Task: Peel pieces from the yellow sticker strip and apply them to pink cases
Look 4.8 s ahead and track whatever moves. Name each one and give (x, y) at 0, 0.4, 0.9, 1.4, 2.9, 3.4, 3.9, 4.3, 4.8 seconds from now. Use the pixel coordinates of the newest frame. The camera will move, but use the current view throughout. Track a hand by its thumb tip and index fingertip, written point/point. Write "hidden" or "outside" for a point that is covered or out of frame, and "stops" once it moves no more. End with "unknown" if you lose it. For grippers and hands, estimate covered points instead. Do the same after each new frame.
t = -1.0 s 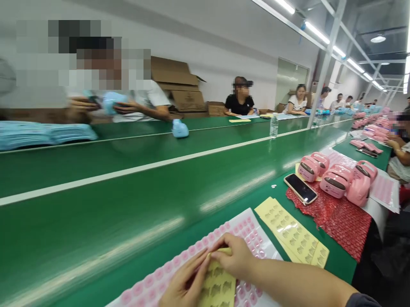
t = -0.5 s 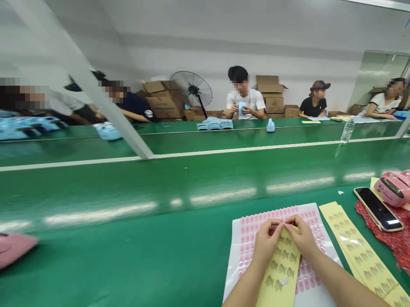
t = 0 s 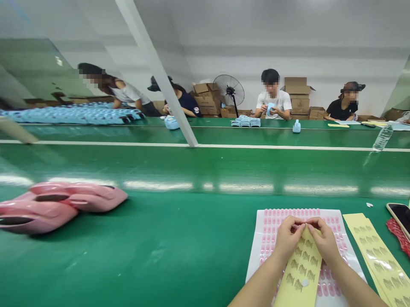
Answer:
yellow sticker strip: (300, 275) (302, 280) (309, 272) (307, 269) (308, 273) (308, 276) (307, 272) (308, 270) (300, 267)
left hand: (304, 225)/(306, 226) (308, 230)/(309, 230) (311, 233)/(310, 228) (308, 230)/(307, 225) (296, 223)/(298, 219) (299, 223)/(297, 218) (297, 218)/(291, 211) (302, 220)/(298, 220) (296, 216)/(295, 212)
right hand: (308, 225)/(306, 225) (308, 226)/(308, 225) (312, 232)/(310, 227) (312, 232)/(311, 226) (308, 228)/(308, 222) (307, 226)/(306, 221) (309, 221)/(309, 220) (313, 220)/(313, 220) (309, 220)/(306, 218)

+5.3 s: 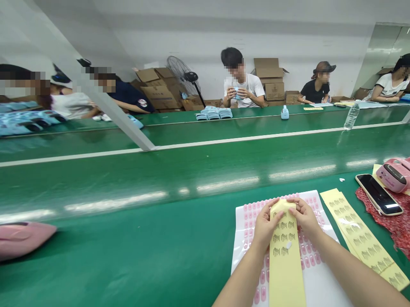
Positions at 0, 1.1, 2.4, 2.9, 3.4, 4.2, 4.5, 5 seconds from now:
yellow sticker strip: (284, 249) (290, 252) (295, 251) (291, 249) (286, 249) (289, 251) (294, 248) (293, 249)
left hand: (285, 211)/(280, 200) (282, 208)/(278, 206) (287, 210)/(282, 213) (282, 207)/(277, 204) (280, 206)/(277, 206) (279, 205)/(275, 218) (285, 209)/(282, 205) (285, 209)/(282, 211)
right hand: (289, 208)/(287, 203) (286, 208)/(286, 206) (286, 209)/(286, 209) (291, 203)/(292, 208) (289, 204)/(291, 210) (288, 207)/(290, 205) (291, 202)/(294, 210) (287, 206)/(291, 211)

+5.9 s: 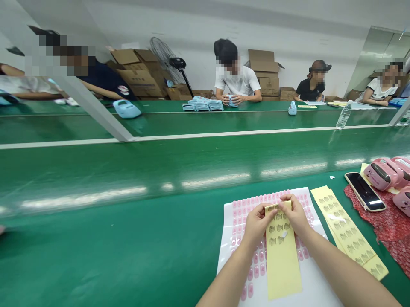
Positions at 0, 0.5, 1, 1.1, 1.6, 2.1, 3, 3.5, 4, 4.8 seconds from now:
yellow sticker strip: (281, 242) (274, 246) (277, 244) (277, 244) (273, 244) (274, 243) (273, 239) (273, 239) (272, 237) (276, 236)
left hand: (279, 210)/(275, 211) (277, 208)/(271, 216) (275, 206)/(271, 216) (274, 206)/(270, 218) (277, 209)/(273, 210) (275, 206)/(270, 214) (274, 206)/(271, 209) (275, 206)/(271, 213) (272, 205)/(270, 206) (274, 206)/(269, 215)

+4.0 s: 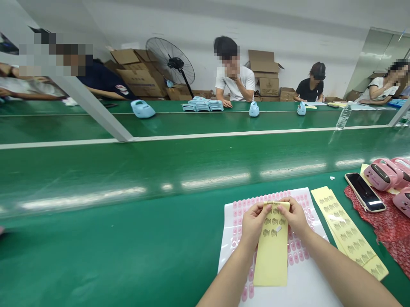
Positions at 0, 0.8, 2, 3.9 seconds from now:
yellow sticker strip: (272, 237) (277, 237) (275, 242) (283, 249)
left hand: (272, 205)/(270, 207) (275, 206)/(269, 215) (276, 207)/(262, 191) (271, 203)/(269, 194)
right hand: (277, 206)/(280, 206) (280, 203)/(284, 210) (278, 206)/(284, 191) (278, 205)/(274, 212)

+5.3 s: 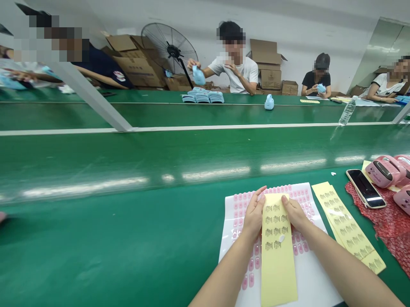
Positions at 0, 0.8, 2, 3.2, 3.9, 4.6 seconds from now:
yellow sticker strip: (277, 244) (275, 240) (282, 217) (275, 212) stops
left hand: (267, 194)/(267, 187) (264, 195)/(264, 187) (285, 209)/(280, 196) (279, 202)/(270, 192) stops
right hand: (282, 195)/(274, 207) (283, 193)/(277, 208) (288, 190)/(282, 193) (277, 205)/(273, 201) stops

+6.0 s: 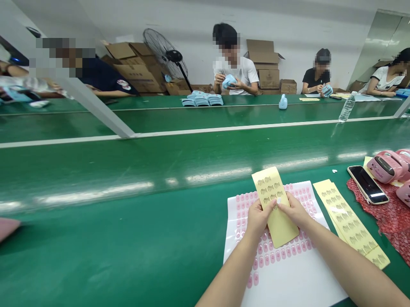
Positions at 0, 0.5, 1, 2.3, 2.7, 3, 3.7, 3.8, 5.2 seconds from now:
right hand: (276, 205)/(276, 198) (276, 205)/(277, 198) (277, 203)/(276, 198) (280, 200)/(282, 204) (279, 201)/(278, 201) (278, 202)/(277, 199) stops

